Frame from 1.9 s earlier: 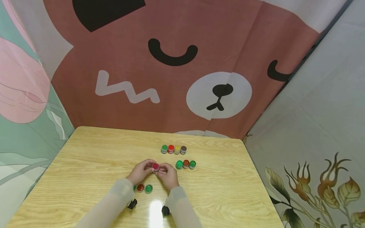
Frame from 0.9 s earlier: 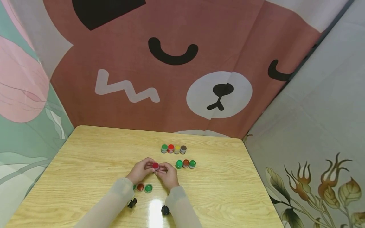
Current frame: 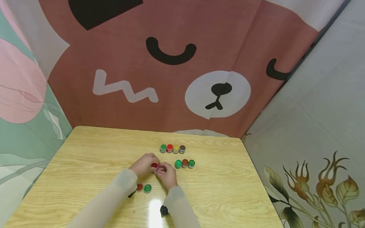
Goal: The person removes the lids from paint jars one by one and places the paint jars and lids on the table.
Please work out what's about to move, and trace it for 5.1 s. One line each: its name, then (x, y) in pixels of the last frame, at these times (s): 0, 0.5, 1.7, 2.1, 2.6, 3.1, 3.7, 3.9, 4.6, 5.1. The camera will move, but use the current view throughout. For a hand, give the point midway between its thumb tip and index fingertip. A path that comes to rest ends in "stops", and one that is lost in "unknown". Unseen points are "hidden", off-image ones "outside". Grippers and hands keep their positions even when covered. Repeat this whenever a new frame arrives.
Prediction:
dark red paint jar: (155, 168) (155, 168) (154, 169) (155, 167) (164, 167) (170, 167) (172, 165) stops
dark red jar lid: (155, 165) (154, 165) (149, 162) (134, 166) (120, 178) (119, 184) stops
left hand: (158, 167) (159, 168) (153, 163) (138, 167) (124, 179) (121, 185) stops
right hand: (157, 170) (157, 170) (155, 171) (155, 170) (163, 168) (169, 169) stops

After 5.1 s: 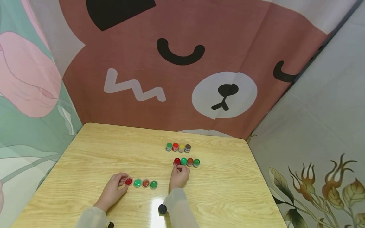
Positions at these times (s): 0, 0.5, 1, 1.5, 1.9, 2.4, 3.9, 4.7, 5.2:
green paint jar: (169, 148) (169, 148) (169, 148) (169, 148) (169, 148) (167, 149) (159, 168) stops
green jar lid: (169, 145) (169, 145) (169, 145) (169, 145) (169, 145) (168, 146) (159, 165) stops
left hand: (129, 182) (131, 180) (151, 159) (162, 150) (165, 147) (162, 148) (158, 167) stops
right hand: (176, 168) (171, 167) (161, 162) (168, 154) (170, 154) (169, 154) (162, 169) stops

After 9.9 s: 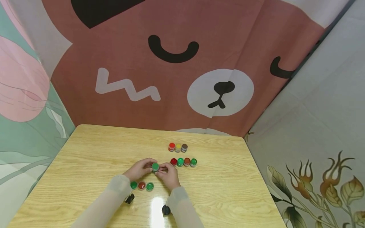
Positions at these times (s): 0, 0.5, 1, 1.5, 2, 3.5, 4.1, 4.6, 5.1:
green paint jar: (155, 169) (155, 169) (155, 169) (155, 169) (156, 168) (159, 167) (163, 165) stops
green jar lid: (155, 166) (156, 166) (155, 165) (155, 166) (155, 165) (156, 163) (138, 160) (115, 172) (115, 181)
left hand: (156, 166) (157, 166) (156, 167) (157, 166) (157, 167) (158, 162) (140, 161) (118, 171) (116, 181)
right hand: (157, 170) (158, 170) (158, 170) (158, 170) (158, 170) (158, 168) (163, 167) (165, 167) (166, 167)

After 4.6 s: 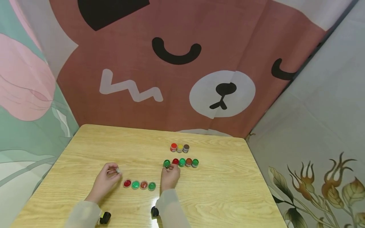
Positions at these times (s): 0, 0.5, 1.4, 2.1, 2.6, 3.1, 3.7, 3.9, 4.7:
green jar lid: (118, 171) (118, 180) stops
left hand: (121, 170) (119, 180) (119, 183) (119, 183) (119, 182) (134, 167) (160, 150) (164, 148) (171, 146)
right hand: (167, 167) (168, 167) (168, 168) (168, 167) (170, 168) (183, 162) (182, 148) (181, 147) (176, 144)

